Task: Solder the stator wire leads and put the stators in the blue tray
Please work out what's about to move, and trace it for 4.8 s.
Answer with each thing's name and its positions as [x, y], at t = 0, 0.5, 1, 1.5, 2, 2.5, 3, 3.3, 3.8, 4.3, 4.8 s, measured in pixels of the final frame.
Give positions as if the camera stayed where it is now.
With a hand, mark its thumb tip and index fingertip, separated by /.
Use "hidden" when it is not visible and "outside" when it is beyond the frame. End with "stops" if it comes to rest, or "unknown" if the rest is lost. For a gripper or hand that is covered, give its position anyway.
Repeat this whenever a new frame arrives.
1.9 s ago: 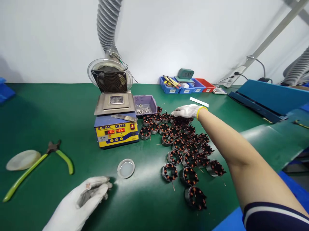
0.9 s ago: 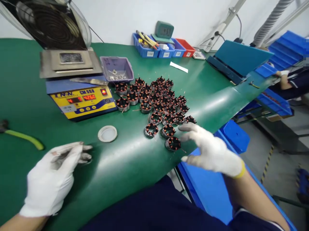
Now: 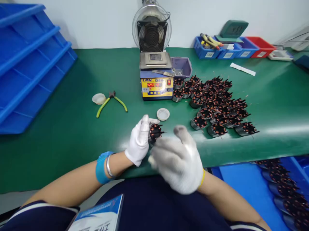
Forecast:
black stator with copper windings: [155, 132] [146, 128] [158, 140] [160, 131] [171, 138] [174, 137] [174, 137] [183, 117] [180, 110] [178, 106] [159, 35]
left hand: [146, 113]/[157, 123] [141, 108]/[154, 121] [138, 114]/[131, 128] [163, 141]/[155, 116] [166, 145]/[161, 132] [158, 137]/[155, 141] [159, 132]/[152, 135] [142, 110]/[140, 114] [147, 113]/[147, 118] [148, 113]/[149, 119] [150, 114]/[149, 118]
right hand: [156, 154]/[152, 156] [161, 132]/[157, 130] [162, 134]/[159, 140] [181, 140]/[181, 134] [166, 143]/[170, 125] [171, 139]/[172, 125] [169, 139]/[174, 125] [178, 124]/[180, 108] [173, 117]/[172, 101] [170, 106]/[166, 105] [151, 24]/[161, 24]

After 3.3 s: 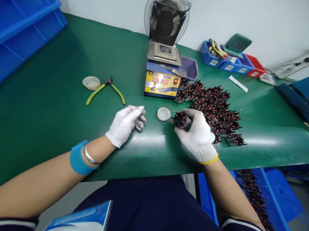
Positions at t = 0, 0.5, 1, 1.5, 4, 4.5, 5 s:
black stator with copper windings: [181, 120] [176, 111] [174, 106] [173, 24] hidden hidden hidden
black stator with copper windings: hidden hidden hidden hidden [204, 126] [163, 137] [162, 146]
left hand: [147, 107]/[142, 111] [151, 111]/[148, 116] [153, 112]/[150, 117] [155, 113]/[151, 116] [163, 124]/[152, 119] [167, 142]/[164, 131] [147, 111]/[153, 129]
right hand: [178, 127]/[183, 111] [175, 119]/[176, 102] [173, 107]/[168, 105] [172, 11]/[180, 15] [192, 134]/[196, 130] [165, 149]/[167, 141] [171, 142]/[167, 147]

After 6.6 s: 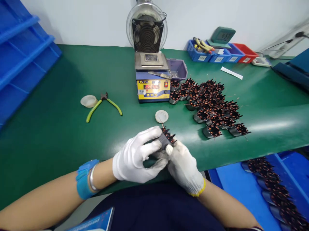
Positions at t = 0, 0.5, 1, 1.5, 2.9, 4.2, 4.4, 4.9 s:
black stator with copper windings: [166, 139] [170, 148] [173, 144] [176, 117] [173, 72] [170, 131] [168, 133] [172, 110]
left hand: [162, 157]/[166, 148] [166, 157]/[156, 155] [156, 133]/[150, 143] [142, 112]/[141, 120] [143, 110]/[143, 115] [153, 119]/[153, 139] [155, 135]/[149, 141] [145, 116]/[144, 112]
right hand: [162, 144]/[155, 134] [171, 155]/[171, 136] [172, 150]/[173, 133] [173, 124]/[175, 110] [164, 79]/[169, 59] [165, 141]/[162, 116] [163, 139]/[164, 121] [171, 115]/[166, 104]

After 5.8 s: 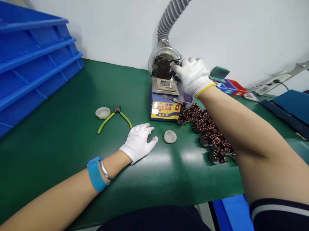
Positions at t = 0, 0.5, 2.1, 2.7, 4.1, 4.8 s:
black stator with copper windings: [178, 71] [179, 61] [268, 217] hidden hidden hidden
black stator with copper windings: [218, 157] [218, 157] [218, 157] [216, 160] [164, 160] [170, 192]
right hand: [175, 82]/[176, 70] [173, 64]/[183, 69] [259, 210]/[271, 220] [210, 164]/[211, 160] [193, 163]/[186, 166] [183, 178]/[179, 179]

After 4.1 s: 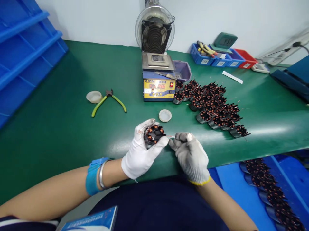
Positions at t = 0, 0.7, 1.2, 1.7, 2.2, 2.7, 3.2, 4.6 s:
black stator with copper windings: [154, 135] [156, 160] [161, 147] [166, 139] [164, 147] [182, 133] [184, 120] [175, 65]
left hand: [165, 139]/[153, 122] [167, 126]/[167, 150] unknown
right hand: [184, 136]/[177, 140] [167, 146]/[164, 149] [170, 141]/[166, 141] [179, 139]/[174, 141] [168, 153]/[160, 130] [175, 136]/[184, 124] [179, 124]/[184, 110] [171, 66]/[177, 66]

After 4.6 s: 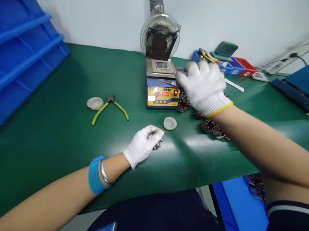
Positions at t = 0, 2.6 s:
black stator with copper windings: [182, 74] [269, 202]
left hand: [166, 130]/[160, 135] [168, 135]/[158, 131]
right hand: [179, 75]/[183, 75] [257, 195]/[272, 202]

